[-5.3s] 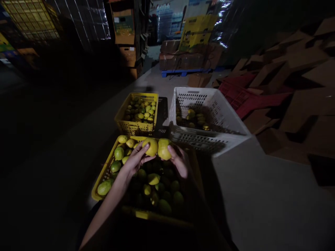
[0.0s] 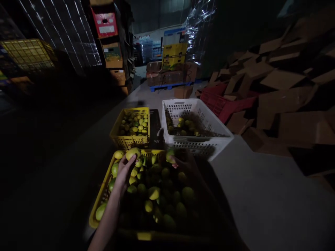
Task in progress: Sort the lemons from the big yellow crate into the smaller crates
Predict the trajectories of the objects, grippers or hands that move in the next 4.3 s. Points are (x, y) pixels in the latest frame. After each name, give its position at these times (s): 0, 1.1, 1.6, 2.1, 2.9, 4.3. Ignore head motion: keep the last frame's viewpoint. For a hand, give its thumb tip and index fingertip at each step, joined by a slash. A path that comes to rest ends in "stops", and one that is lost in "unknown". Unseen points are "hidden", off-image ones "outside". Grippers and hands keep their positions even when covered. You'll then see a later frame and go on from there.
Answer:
greenish-yellow lemon: (133, 154) (147, 158) (146, 155) (147, 156) (149, 160) (147, 156)
green lemon: (171, 156) (159, 156) (160, 156) (161, 156) (162, 159) (160, 152)
left hand: (136, 153)/(133, 153) (144, 154)/(146, 158) (144, 154)/(143, 152) (144, 156)/(144, 153) (147, 155)/(148, 160) (146, 159)/(144, 154)
right hand: (167, 154)/(170, 153) (161, 154)/(158, 155) (162, 156)/(160, 153) (164, 155)/(163, 154) (166, 151)/(160, 162) (163, 156)/(164, 151)

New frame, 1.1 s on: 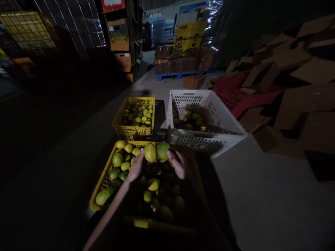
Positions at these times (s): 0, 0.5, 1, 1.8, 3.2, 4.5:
greenish-yellow lemon: (150, 152) (149, 149) (150, 150) (152, 154) (151, 150) (151, 160)
green lemon: (163, 151) (164, 151) (165, 151) (166, 154) (164, 147) (146, 147)
left hand: (147, 148)/(149, 152) (147, 148)/(147, 145) (147, 149)/(147, 146) (150, 149)/(151, 154) (149, 153)/(147, 148) (144, 146)/(145, 146)
right hand: (166, 150)/(162, 150) (167, 151)/(165, 148) (170, 151)/(168, 149) (172, 147)/(164, 157) (168, 151)/(169, 145) (148, 165)/(152, 151)

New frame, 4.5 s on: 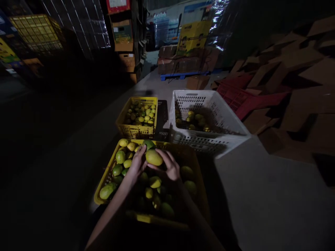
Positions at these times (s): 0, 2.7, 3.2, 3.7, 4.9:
large yellow lemon: (124, 142) (124, 142) hidden hidden (138, 139)
right hand: (151, 162)/(155, 149) (177, 153)/(172, 154) (188, 152)/(180, 152) (177, 153)/(172, 153) (184, 151)/(179, 151)

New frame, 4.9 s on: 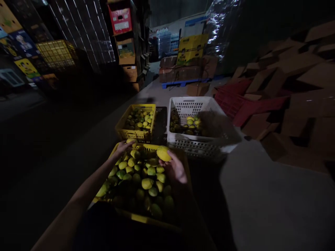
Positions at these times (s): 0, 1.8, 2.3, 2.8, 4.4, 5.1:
large yellow lemon: (131, 142) (137, 154) (144, 157) (139, 149) (139, 165) (152, 159)
bright yellow lemon: (164, 154) hidden hidden (158, 153) (140, 150) (136, 156)
left hand: (135, 142)/(133, 144) (138, 152)/(146, 152) (139, 146)/(154, 159) (139, 150)/(142, 145) (137, 147)/(142, 150) (133, 145)/(140, 149)

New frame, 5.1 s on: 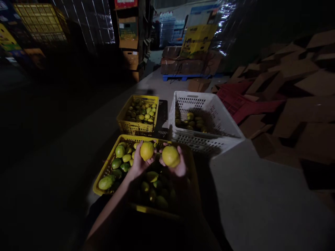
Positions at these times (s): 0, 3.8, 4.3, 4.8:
large green lemon: (120, 151) (120, 151) (131, 151) (148, 151)
yellow-green lemon: hidden (139, 140) (155, 148) (179, 160)
left hand: (144, 139)/(152, 144) (108, 134)/(111, 133) (124, 150)/(117, 150) (144, 147)/(144, 143)
right hand: (178, 145)/(164, 145) (138, 143)/(138, 138) unknown

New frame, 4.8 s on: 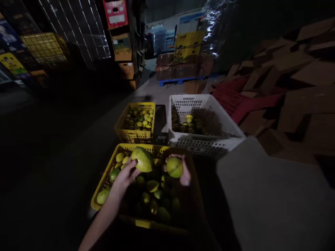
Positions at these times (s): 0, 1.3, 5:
large green lemon: (142, 160) (134, 161) (142, 173)
yellow-green lemon: (174, 167) (155, 166) hidden
left hand: (138, 156)/(139, 152) (130, 148)/(140, 147) unknown
right hand: (180, 154)/(173, 157) (152, 161)/(153, 161) (137, 178)/(138, 162)

